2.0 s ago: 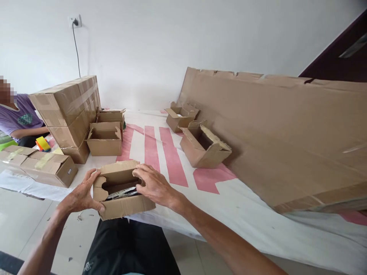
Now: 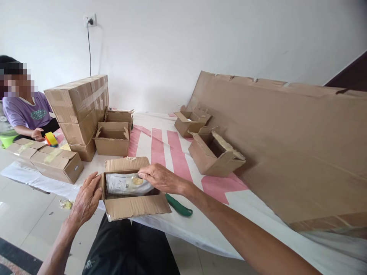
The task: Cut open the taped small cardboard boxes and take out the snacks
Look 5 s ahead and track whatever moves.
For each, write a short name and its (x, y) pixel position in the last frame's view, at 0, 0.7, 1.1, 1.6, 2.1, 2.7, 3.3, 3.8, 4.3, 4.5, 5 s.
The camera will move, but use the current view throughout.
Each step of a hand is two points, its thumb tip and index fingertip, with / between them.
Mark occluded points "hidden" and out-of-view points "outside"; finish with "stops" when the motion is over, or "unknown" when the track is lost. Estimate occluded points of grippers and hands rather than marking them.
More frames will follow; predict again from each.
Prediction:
white Super Meal snack pouches: (128, 183) (131, 168) (128, 159) (129, 153) (124, 153) (118, 143) (119, 146) (116, 137) (117, 130) (124, 105) (120, 143)
left hand: (99, 188)/(102, 176) (116, 177)/(115, 168) (105, 168)/(119, 160) (110, 160)/(103, 143) (108, 153)/(104, 144) (111, 155)/(108, 152) (113, 158)/(110, 154) (112, 147)/(109, 144) unknown
right hand: (139, 174)/(150, 181) (143, 155)/(157, 163) (142, 151)/(136, 143) (142, 150)/(140, 134) (147, 143)/(137, 136) (128, 142)/(127, 138) (128, 146)/(128, 143) (128, 137)/(128, 128) (127, 136)/(127, 127) (135, 118)/(135, 113) (129, 148)/(127, 147)

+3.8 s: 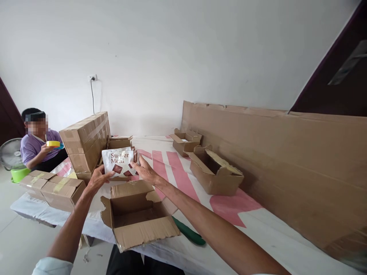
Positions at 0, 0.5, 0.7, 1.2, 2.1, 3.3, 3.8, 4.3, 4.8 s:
small cardboard box with wide taping: (138, 215) (138, 215) (138, 215) (138, 215) (138, 215) (138, 215) (138, 215) (138, 215) (142, 209)
white Super Meal snack pouches: (119, 163) (119, 157) (122, 138) (124, 169) (118, 175) (122, 154) (121, 152) (125, 149) (125, 149)
open empty cardboard box: (108, 155) (108, 155) (108, 155) (108, 155) (121, 156) (122, 144) (121, 142) stops
right hand: (129, 163)/(129, 155) (128, 162)/(128, 154) (131, 148)/(131, 144) (132, 173)/(130, 172) (184, 231)/(181, 219) unknown

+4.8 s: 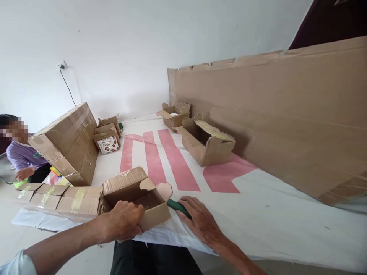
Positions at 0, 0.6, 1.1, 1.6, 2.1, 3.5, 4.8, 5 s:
green utility knife: (179, 208) (179, 208) (179, 208) (179, 208) (180, 203) (143, 201) (114, 202) (112, 204)
small cardboard box with wide taping: (135, 201) (111, 152) (106, 148) (105, 154) stops
small cardboard box with tape strip: (80, 202) (80, 202) (80, 202) (90, 207) (116, 219) (110, 220) (101, 224) (101, 223)
left hand: (141, 233)/(141, 220) (109, 159)/(107, 156) (102, 159)/(102, 152) (79, 222)/(94, 188) (117, 213)/(114, 189) (97, 216)/(98, 206) (98, 222)/(98, 221) (98, 221)/(97, 220)
right hand: (179, 209)/(176, 205) (182, 207)/(180, 203) (182, 207)/(180, 203) (182, 208)/(182, 204) (185, 206)/(185, 202) (149, 205)/(149, 200) (121, 195)/(135, 201) (119, 197)/(134, 199)

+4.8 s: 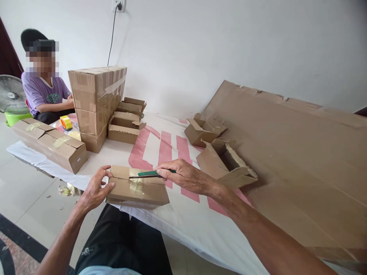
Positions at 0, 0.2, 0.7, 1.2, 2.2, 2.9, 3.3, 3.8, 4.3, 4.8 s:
green utility knife: (151, 173) (151, 174) (144, 171) (175, 178) (209, 211) stops
small cardboard box with tape strip: (136, 187) (137, 187) (136, 186) (139, 188) (143, 190) (143, 183) (145, 184) (144, 187) (144, 185) (148, 191)
yellow snack box: hidden hidden hidden hidden (140, 182) (140, 182) (140, 182) (140, 182) (139, 181) (157, 183)
left hand: (114, 183)/(111, 182) (113, 182)/(110, 181) (112, 180)/(113, 177) (114, 178)/(114, 176) (118, 201)/(123, 195) (128, 196)/(127, 156) (129, 196)/(126, 155) (129, 195)/(125, 158) (127, 195)/(123, 157) (130, 195)/(125, 157)
right hand: (156, 170)/(167, 181) (155, 171)/(170, 179) (149, 168)/(164, 176) (180, 174)/(187, 184) (171, 206)/(161, 197) (153, 214)/(148, 187) (169, 186)/(169, 185) (165, 186)/(166, 187) (150, 190)/(151, 185) (166, 182)/(164, 174)

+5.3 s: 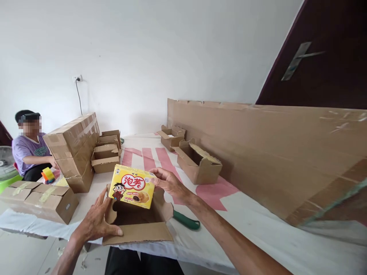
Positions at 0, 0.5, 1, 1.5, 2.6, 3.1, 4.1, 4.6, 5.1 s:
small cardboard box with wide taping: (106, 159) (106, 159) (106, 159) (106, 159) (106, 159) (106, 159) (106, 159) (113, 151) (110, 146)
yellow snack box: (132, 186) (128, 182) (118, 169) (120, 168) (114, 153) (109, 164) (108, 172) (113, 164) (115, 153)
right hand: (149, 179)/(148, 176) (144, 173)/(144, 171) (132, 175)/(133, 167) (132, 171)/(133, 166) (132, 161)/(131, 150) (139, 182)/(138, 178) (178, 200)/(176, 202) (183, 215)/(181, 213) (183, 215)/(181, 213)

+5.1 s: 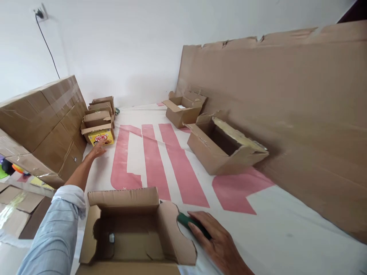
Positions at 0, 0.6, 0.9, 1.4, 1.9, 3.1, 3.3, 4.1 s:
green utility knife: (192, 225) (192, 225) (192, 225) (192, 225) hidden hidden (175, 219) (114, 217)
small cardboard box with tape strip: (133, 233) (131, 235) (140, 216) (110, 178) (94, 157) (88, 160) stops
yellow snack box: (102, 137) (97, 144) (97, 144) (97, 144) hidden hidden hidden hidden
small cardboard box with tape strip: (20, 214) (20, 214) (20, 214) (55, 242) (69, 240) (117, 210) (118, 209) (120, 212)
left hand: (111, 145)/(109, 139) outside/(136, 266) (127, 258)/(133, 253) outside/(14, 250) outside/(36, 250) (66, 239)/(71, 229) (67, 236)/(71, 228) (68, 241)/(73, 235)
right hand: (191, 224)/(187, 217) (186, 228)/(182, 220) (182, 236)/(181, 214) unknown

